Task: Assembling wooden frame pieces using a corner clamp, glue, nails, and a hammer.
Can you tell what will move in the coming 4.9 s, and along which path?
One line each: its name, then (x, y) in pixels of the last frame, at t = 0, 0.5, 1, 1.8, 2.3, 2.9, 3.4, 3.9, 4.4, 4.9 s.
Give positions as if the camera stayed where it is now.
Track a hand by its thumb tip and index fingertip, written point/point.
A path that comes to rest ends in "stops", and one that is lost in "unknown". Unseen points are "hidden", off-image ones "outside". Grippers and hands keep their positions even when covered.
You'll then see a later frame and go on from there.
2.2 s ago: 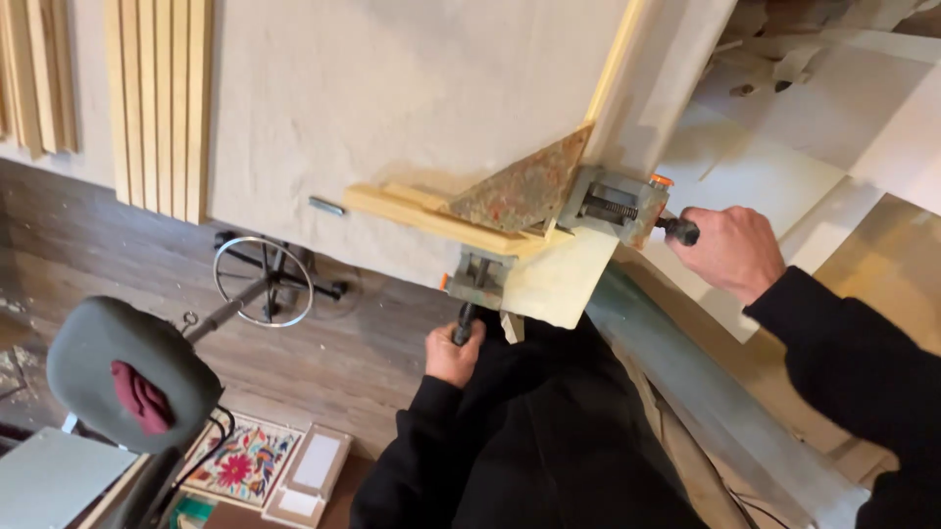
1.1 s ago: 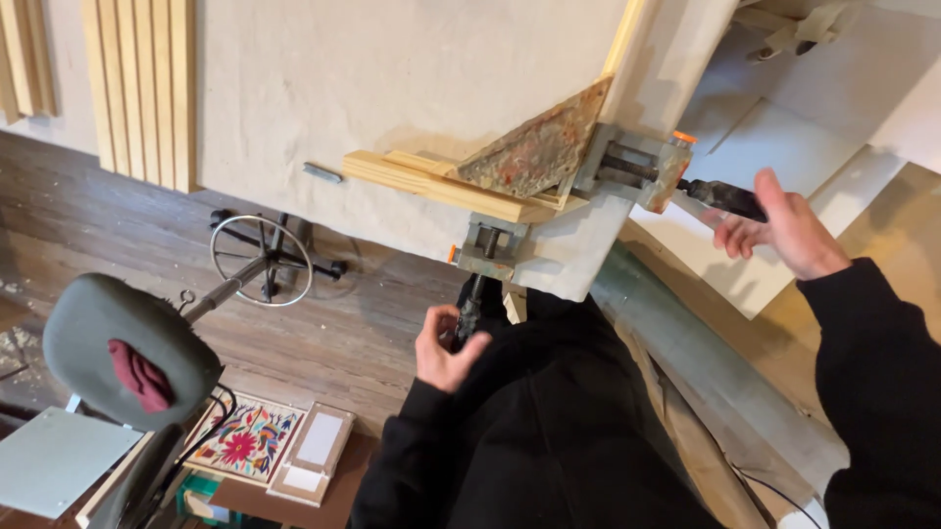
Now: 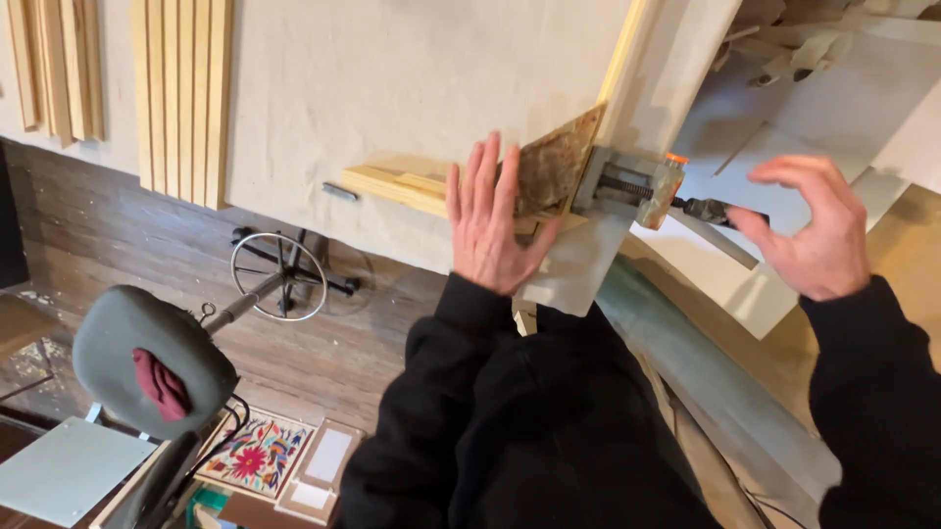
paint-stained triangular block: (553, 165) (470, 94) (447, 112) stops
L-shaped wooden frame piece: (610, 85) (594, 90) (560, 117) (78, 441) outside outside outside outside (208, 165) (195, 82)
left hand: (540, 210)/(506, 135) (480, 137)/(439, 74) (461, 233)/(460, 196) (104, 470)/(14, 453) outside outside outside outside (222, 292)/(193, 278) (216, 189)/(194, 179)
right hand: (732, 215)/(763, 182) (595, 92)/(623, 84) (567, 76)/(576, 40) (142, 463)/(115, 420) outside/(66, 519) outside outside outside (408, 369)/(415, 362) (349, 333)/(350, 329)

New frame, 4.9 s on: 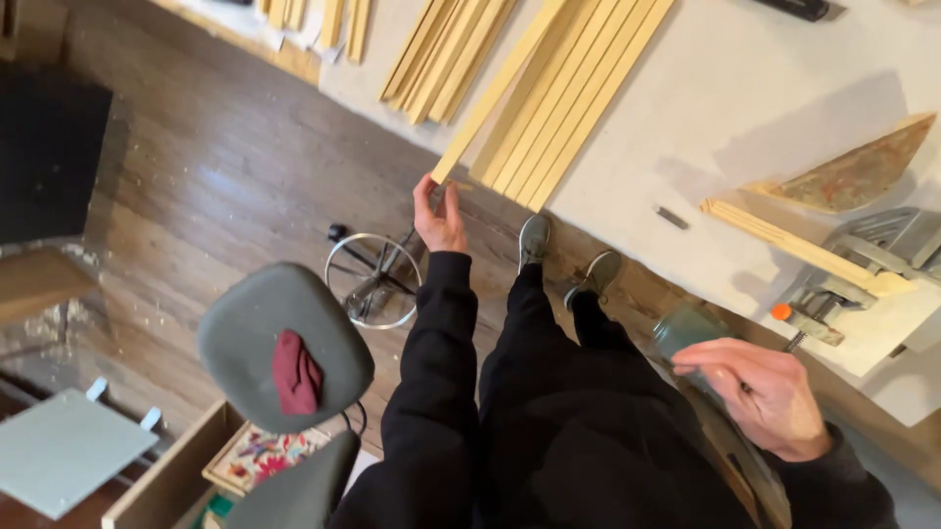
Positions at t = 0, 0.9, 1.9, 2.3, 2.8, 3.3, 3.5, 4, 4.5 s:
L-shaped wooden frame piece: (496, 88) (508, 60) (487, 50) stops
yellow and black utility knife: (794, 6) outside outside outside outside outside outside outside outside
left hand: (452, 189)/(433, 177) (455, 177)/(447, 158) (846, 288)/(896, 257) (834, 276)/(881, 260) (838, 277)/(885, 257) (833, 274)/(885, 256) (833, 276)/(887, 259) (924, 317)/outside (652, 191)/(660, 218)
right hand: (708, 361)/(690, 358) outside outside (931, 292)/outside (918, 288)/outside (888, 313)/(906, 288) (889, 314)/(910, 295) outside (906, 245)/(866, 264)

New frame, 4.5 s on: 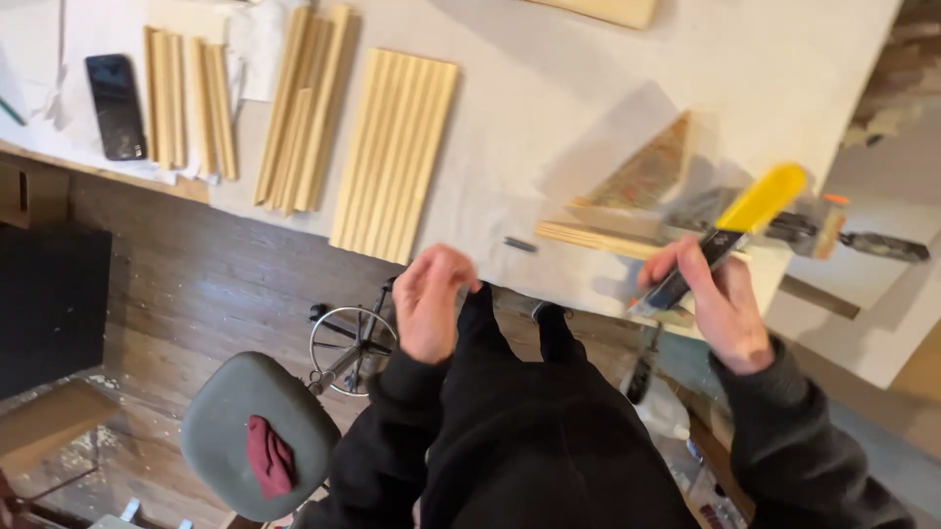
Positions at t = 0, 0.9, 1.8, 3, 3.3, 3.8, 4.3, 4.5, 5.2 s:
yellow and black utility knife: (723, 238) (424, 25) (431, 9) stops
long wooden frame strip: hidden (254, 114) (273, 138) (288, 163) (299, 168) (348, 140) (330, 158) (310, 195) (290, 196)
short wooden frame strip: (203, 106) (203, 106) (203, 106) (201, 181) (194, 167) (261, 169) (193, 169) (262, 168) (278, 178)
left hand: (445, 254)/(461, 274) (243, 197)/(237, 189) (266, 171)/(264, 166) (194, 173)/(189, 134) (150, 195)/(144, 166) (224, 212)/(219, 196) (118, 147)/(125, 130) (225, 140)/(236, 122) (254, 162)/(260, 146)
right hand: (682, 249)/(663, 270) (474, 75)/(469, 46) (260, 114)/(271, 105) (288, 134)/(290, 122) (298, 138)/(302, 122) (344, 104)/(346, 91) (324, 147)/(320, 130) (295, 175)/(297, 158) (276, 192)/(280, 151)

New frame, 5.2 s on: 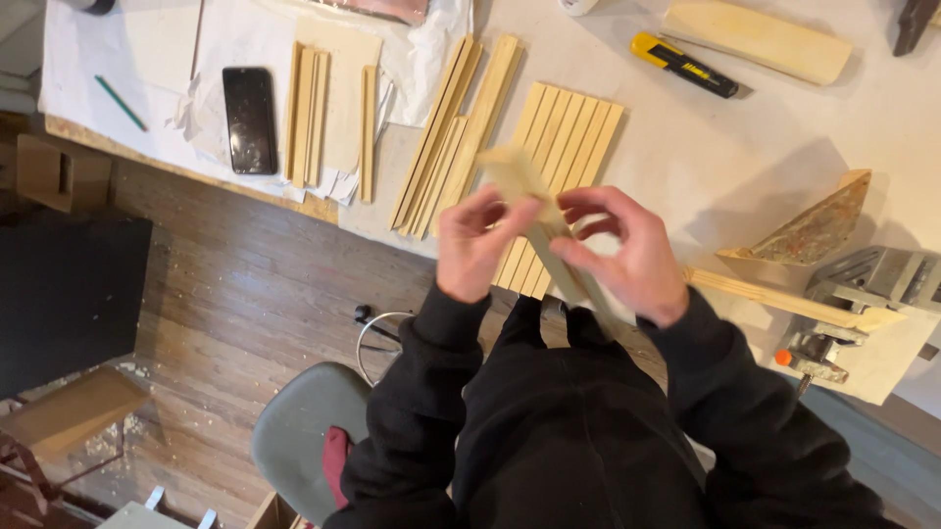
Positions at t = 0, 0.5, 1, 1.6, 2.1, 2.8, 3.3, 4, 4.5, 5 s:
long wooden frame strip: (566, 250) (618, 185) (567, 228) (577, 233) (575, 245) (586, 230) (571, 225) (508, 365) (505, 401) (474, 440)
short wooden frame strip: (532, 223) (565, 229) (565, 242) (600, 228) (610, 231) (625, 207) (590, 213) (516, 362) (514, 405) (510, 437)
wooden sanding block: (757, 41) (757, 41) (757, 41) (757, 41) (757, 41) (757, 41) (727, 30) (624, 202) (660, 213) (645, 262)
left hand: (529, 210)/(533, 193) (484, 245)/(493, 236) (560, 235)/(544, 184) (578, 245)/(580, 198) (601, 255)/(582, 210) (611, 243)/(599, 204) (576, 250)/(558, 213) (517, 393)/(506, 355) (520, 431)/(503, 391) (515, 451)/(483, 426)
right hand: (554, 245)/(559, 202) (624, 216)/(627, 194) (563, 256)/(568, 237) (601, 217)/(609, 186) (607, 215)/(615, 191) (619, 201)/(621, 178) (742, 63)/(755, 25) (651, 227)/(630, 213) (678, 271)/(647, 244) (668, 328)/(646, 302)

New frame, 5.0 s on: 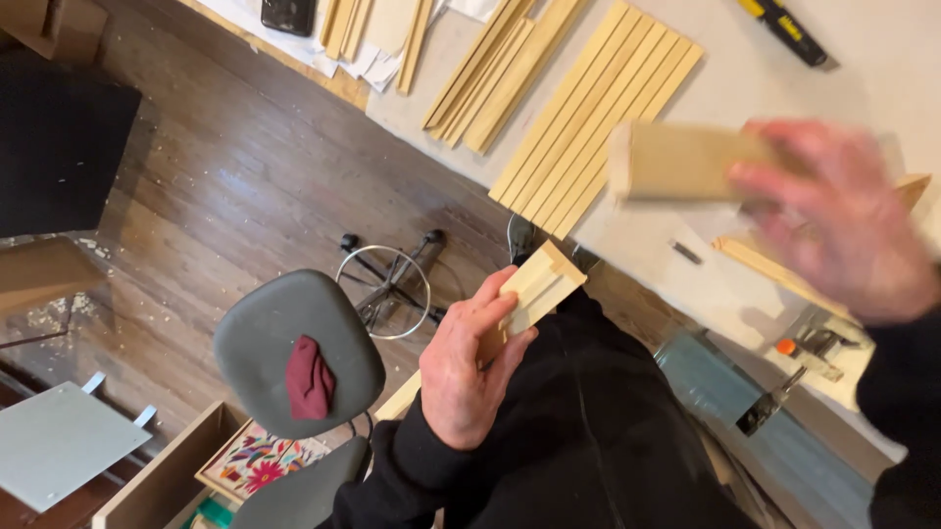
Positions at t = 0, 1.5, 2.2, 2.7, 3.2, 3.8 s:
long wooden frame strip: (493, 312) (493, 266) (557, 193) (516, 202) (474, 181) (502, 169)
short wooden frame strip: (541, 301) (548, 250) (581, 192) (578, 199) (546, 184) (551, 153)
wooden sanding block: (713, 162) (749, 215) (638, 213) (645, 225) (723, 276) outside
left hand: (531, 333)/(508, 294) (539, 270)/(515, 239) (544, 265)/(530, 216) (559, 217)/(544, 179) (524, 207)/(536, 166) (538, 185)/(533, 126)
right hand: (725, 233)/(714, 194) (738, 273)/(754, 223) (653, 229)/(645, 222) (677, 237)/(652, 197) (739, 270)/(701, 235) (864, 6)/outside

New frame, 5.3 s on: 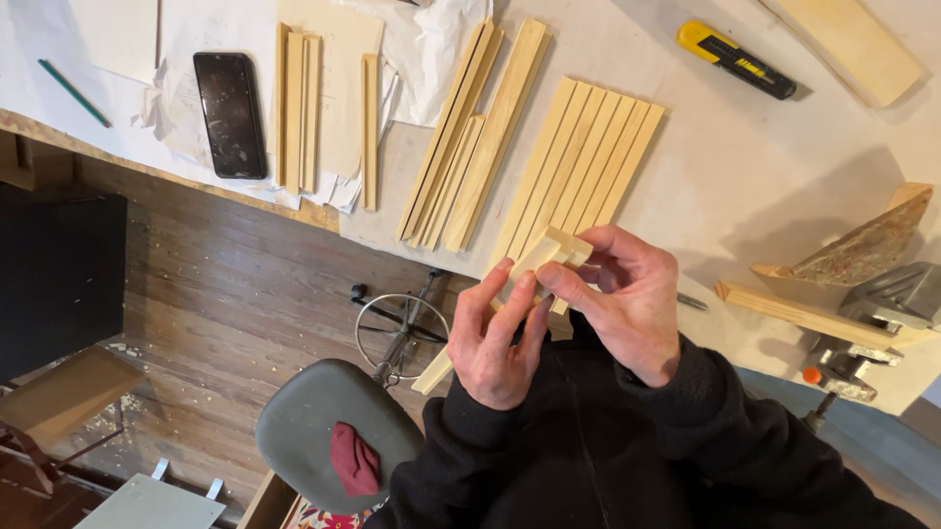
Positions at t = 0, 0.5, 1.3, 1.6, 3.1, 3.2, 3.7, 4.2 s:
long wooden frame strip: (497, 306) (422, 360) (494, 391) (514, 415) (514, 423) (514, 419) (513, 406) (466, 408)
short wooden frame strip: (541, 282) (455, 324) (561, 375) (602, 407) (602, 423) (603, 420) (607, 411) (546, 395)
white glue bottle: hidden outside (921, 265) outside (908, 264) (906, 258) (894, 184) hidden
left hand: (545, 298)/(526, 276) (461, 346)/(436, 322) (554, 381)/(546, 355) (586, 420)/(582, 392) (590, 433)/(596, 399) (589, 434)/(595, 397) (587, 425)/(595, 387) (536, 409)/(534, 373)
right hand: (553, 272)/(557, 244) outside (920, 334)/outside outside outside outside (885, 204)/outside unknown

